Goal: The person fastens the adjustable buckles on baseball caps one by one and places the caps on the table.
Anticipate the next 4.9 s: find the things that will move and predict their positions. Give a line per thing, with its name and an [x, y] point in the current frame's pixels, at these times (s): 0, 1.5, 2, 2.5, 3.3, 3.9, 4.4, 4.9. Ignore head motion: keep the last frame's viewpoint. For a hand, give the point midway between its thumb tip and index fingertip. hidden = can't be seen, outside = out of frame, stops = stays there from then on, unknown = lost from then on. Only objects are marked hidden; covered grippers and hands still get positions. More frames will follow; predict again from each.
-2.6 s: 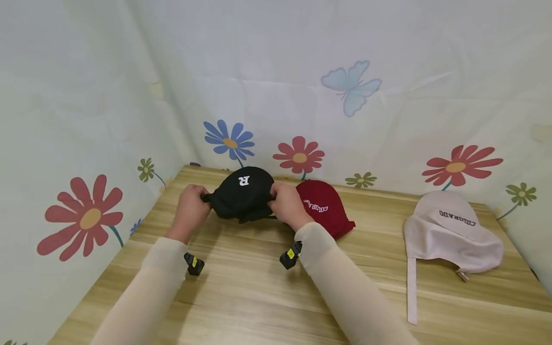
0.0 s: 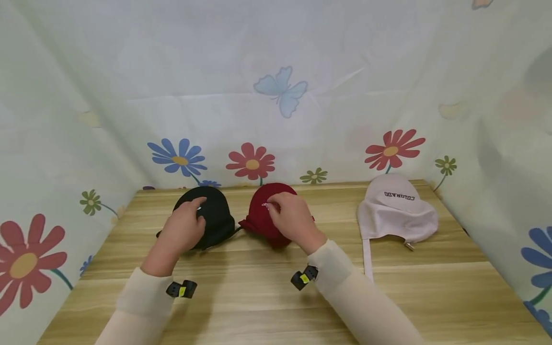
left hand: [200, 206] [308, 216] [321, 215] [334, 219] [354, 228] [353, 226] [353, 223] [357, 217]
right hand: [263, 203] [357, 208] [381, 212] [401, 220] [406, 246] [401, 245] [401, 241] [404, 230]

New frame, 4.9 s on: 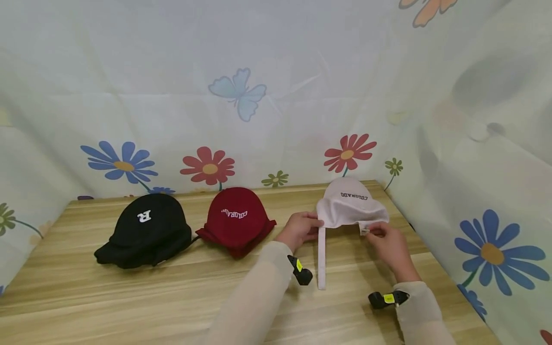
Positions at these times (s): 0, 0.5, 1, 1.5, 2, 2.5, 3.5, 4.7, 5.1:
pale pink Colorado cap: [350, 204] [350, 202] [349, 198] [348, 197] [346, 200] [345, 199] [343, 194] [341, 190] [335, 190]
left hand: [317, 219] [321, 215] [313, 202] [310, 200] [304, 197] [309, 209] [308, 205] [305, 195] [302, 200]
right hand: [360, 229] [361, 220] [362, 218] [363, 222] [360, 221] [359, 221] [355, 211] [348, 209] [341, 211]

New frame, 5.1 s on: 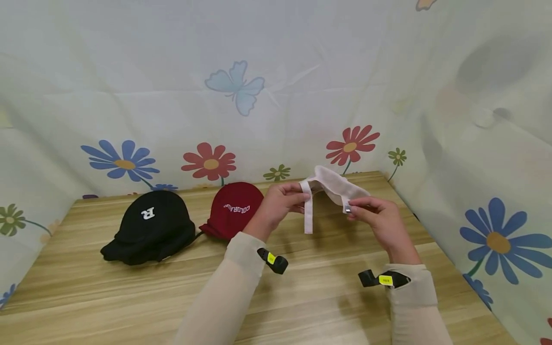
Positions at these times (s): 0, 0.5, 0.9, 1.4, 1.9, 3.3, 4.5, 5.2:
pale pink Colorado cap: [336, 185] [336, 187] [337, 187] [331, 190] [329, 190] [326, 190] [317, 188] [316, 187]
left hand: [304, 194] [305, 201] [308, 197] [304, 192] [301, 192] [296, 188] [290, 186] [292, 188]
right hand: [343, 205] [344, 205] [344, 205] [342, 206] [342, 207] [336, 208] [318, 212] [318, 210]

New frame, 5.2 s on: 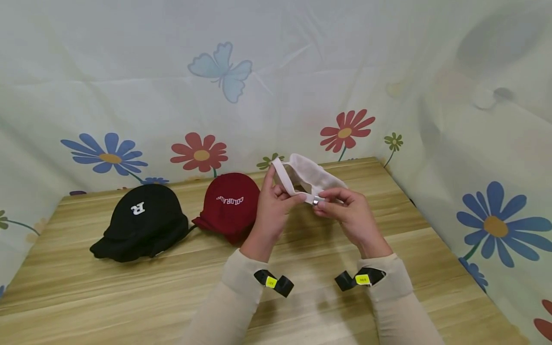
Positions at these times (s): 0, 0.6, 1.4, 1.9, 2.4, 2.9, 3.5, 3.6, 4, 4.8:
left hand: [285, 177] [285, 178] [288, 179] [289, 179] [290, 180] [290, 180] [290, 182] [290, 182] [292, 184] [293, 187]

